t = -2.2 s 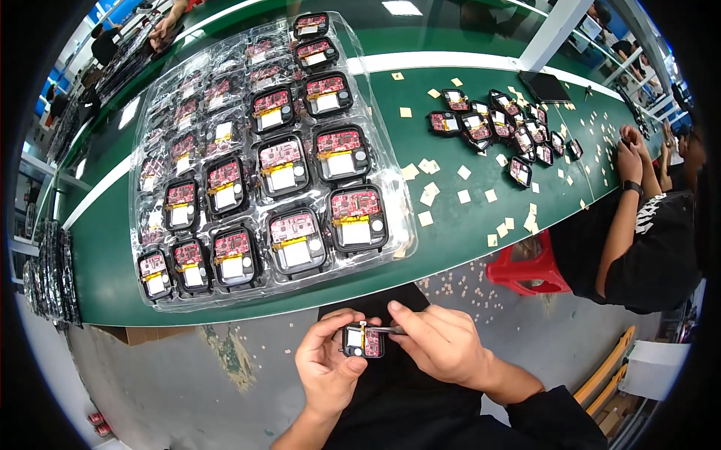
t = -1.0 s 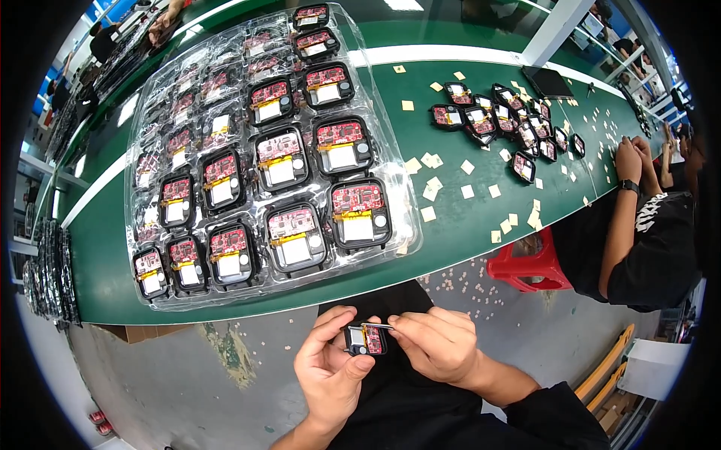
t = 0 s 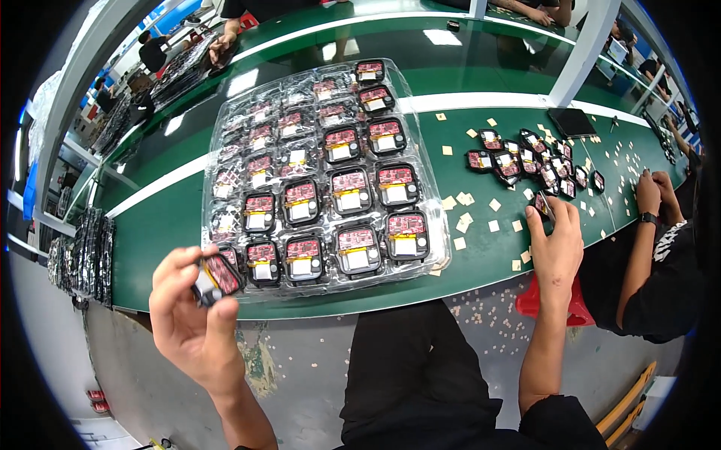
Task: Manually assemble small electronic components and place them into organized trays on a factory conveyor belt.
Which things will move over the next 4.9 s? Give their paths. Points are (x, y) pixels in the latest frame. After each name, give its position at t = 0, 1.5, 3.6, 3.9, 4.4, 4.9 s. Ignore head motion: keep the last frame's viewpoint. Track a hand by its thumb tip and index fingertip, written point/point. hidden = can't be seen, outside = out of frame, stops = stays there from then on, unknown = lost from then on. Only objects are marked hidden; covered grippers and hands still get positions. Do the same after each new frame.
metal tweezers: (546, 207) (436, 378) (409, 338) (406, 339) (470, 284) (446, 304)
black watch case with red circuit board: (216, 278) (223, 219) stops
black watch case with red circuit board: (541, 207) (408, 359) (400, 342) (397, 341) (364, 360) (384, 340)
left hand: (232, 306)/(184, 263) (382, 364)/(415, 345) (407, 366)/(382, 332) (406, 365)/(377, 330) (346, 389)/(336, 339) (350, 338)/(379, 329)
right hand: (534, 210)/(551, 200) (410, 393)/(414, 340) (423, 343)/(422, 332) (423, 345)/(420, 334) (468, 286)/(474, 275) (446, 306)/(449, 296)

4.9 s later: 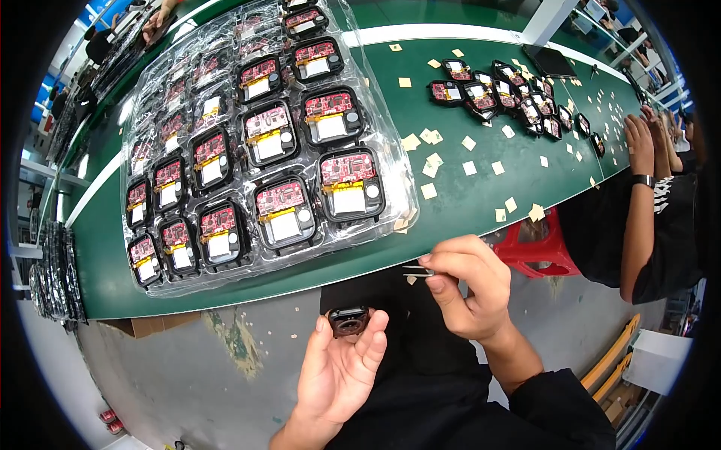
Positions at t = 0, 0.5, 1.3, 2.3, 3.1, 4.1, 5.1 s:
metal tweezers: (421, 271) (385, 297) (381, 290) (384, 299) (439, 266) (473, 142) (474, 113)
black watch case with red circuit board: (349, 322) (368, 330) (367, 329) (366, 334) (376, 376) (131, 151) (147, 140)
left hand: (312, 319)/(345, 305) (331, 324)/(372, 308) (329, 325)/(373, 314) (326, 324)/(372, 317) (368, 406)/(357, 375) (144, 142)/(128, 150) (182, 182)/(152, 144)
right hand: (423, 272)/(424, 260) (380, 310)/(377, 307) (373, 305)/(371, 307) (377, 314)/(371, 312) (423, 267)/(436, 251) (464, 152)/(480, 130) (469, 117)/(484, 104)

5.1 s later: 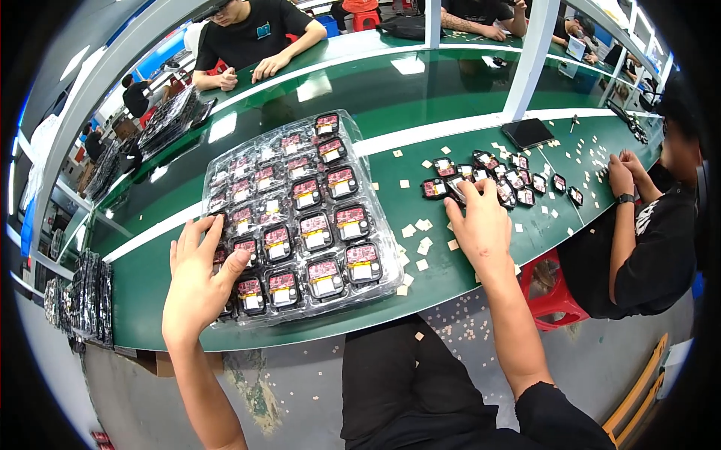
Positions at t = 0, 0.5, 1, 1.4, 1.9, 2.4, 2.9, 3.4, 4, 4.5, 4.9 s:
metal tweezers: (455, 198) (491, 250) (403, 370) (379, 349) (378, 348) (380, 350) (379, 353) (446, 276) (464, 224) (467, 232) (462, 353)
black watch case with red circuit board: (462, 188) (463, 227) (369, 360) (360, 352) (365, 356) (365, 357) (367, 360) (332, 385) (255, 202) (269, 204) (264, 205)
black watch case with red circuit board: hidden (457, 195) (457, 195) (457, 195) (457, 195) (457, 195) (457, 195) (457, 195) (462, 209) (459, 214) (406, 331)
left hand: (244, 255)/(216, 222) (325, 398)/(304, 369) (374, 385)/(360, 341) (356, 370)/(351, 332) (361, 373)/(354, 337) (361, 372)/(355, 338) (369, 373)/(357, 342) (347, 408)/(311, 360) (265, 211)/(247, 202) (277, 225)/(262, 195) (405, 387)/(373, 319)
right hand: (451, 202)/(463, 189) (458, 252)/(474, 229) (381, 387)/(398, 355) (393, 353)/(394, 341) (395, 351)/(392, 341) (390, 354)/(392, 345) (392, 356)/(391, 348) (441, 282)/(448, 270) (460, 227)/(472, 221) (463, 227)/(472, 221) (412, 359)/(432, 326)

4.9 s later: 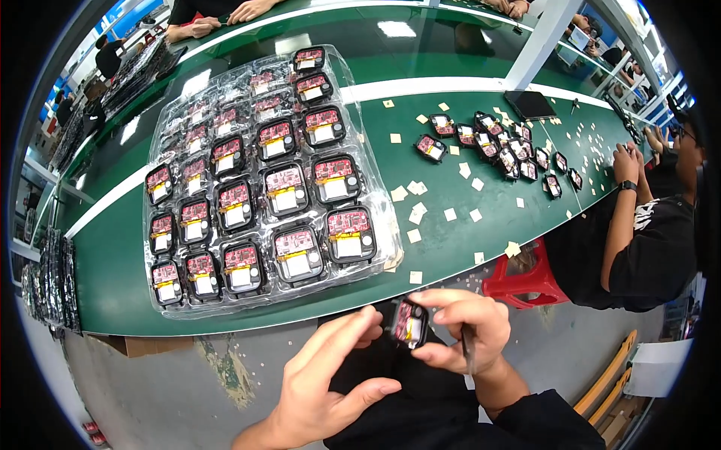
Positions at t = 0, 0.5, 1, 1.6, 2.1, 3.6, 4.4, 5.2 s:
metal tweezers: (467, 349) (391, 347) (391, 354) (367, 334) (371, 337) (366, 338) (507, 179) (495, 195)
black watch case with red circuit board: (408, 324) (346, 348) (364, 366) (351, 341) (358, 344) (357, 349) (246, 357) (198, 163)
black watch case with red circuit board: (508, 163) (508, 163) (508, 163) (508, 163) (508, 163) (508, 163) (514, 165) (494, 181)
left hand: (404, 389)/(365, 306) (356, 375)/(326, 324) (348, 378)/(368, 333) (350, 366)/(339, 318) (355, 368)/(343, 321) (368, 368)/(342, 329) (283, 397)/(216, 350) (241, 196)/(192, 162)
right hand: (408, 351)/(434, 314) (378, 367)/(384, 333) (375, 364)/(361, 347) (382, 344)/(384, 331) (379, 343)/(384, 331) (380, 344)/(382, 334) (497, 183)/(520, 163) (490, 192)/(503, 187)

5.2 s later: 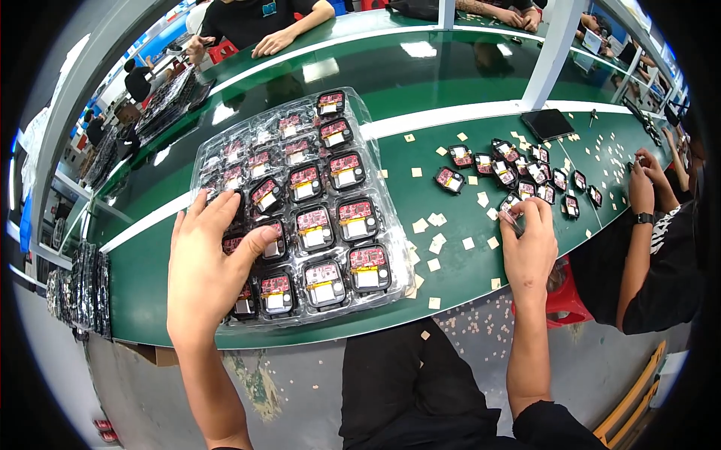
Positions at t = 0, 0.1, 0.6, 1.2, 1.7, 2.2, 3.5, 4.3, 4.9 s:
metal tweezers: (511, 220) (512, 220) (479, 277) (411, 362) (392, 350) (392, 354) (391, 364) (418, 359) (414, 354)
black watch case with red circuit board: (510, 207) (511, 206) (487, 267) (375, 362) (379, 361) (381, 365) (376, 380) (208, 177) (207, 177)
left hand: (273, 233)/(229, 200) (280, 244)/(231, 200) (330, 403)/(319, 362) (365, 380)/(373, 338) (386, 385)/(367, 344) (391, 390)/(369, 346) (390, 411)/(354, 366) (212, 179)/(201, 181) (210, 178)/(209, 167)
right hand: (507, 218)/(519, 212) (507, 217)/(520, 211) (475, 288)/(498, 270) (394, 388)/(399, 343) (412, 354)/(403, 343) (410, 358)/(402, 348) (409, 364)/(407, 352) (420, 364)/(421, 354) (418, 358)/(418, 349)

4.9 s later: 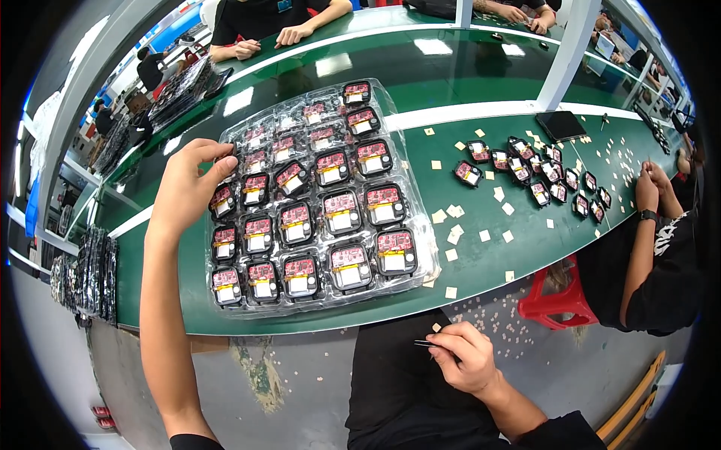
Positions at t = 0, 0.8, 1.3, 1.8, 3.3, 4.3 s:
metal tweezers: (427, 343) (428, 344) (424, 348) (421, 358) (393, 374) (394, 380)
left hand: (230, 161)/(228, 151) (229, 173)/(231, 160) (229, 174)/(230, 166) (219, 171)/(224, 164) (375, 379)/(381, 372) (380, 379)/(389, 371)
right hand: (430, 348)/(432, 338) (432, 349)/(433, 339) (429, 350)/(430, 341) (425, 362)/(426, 350) (487, 280)/(513, 243) (480, 200)/(510, 175)

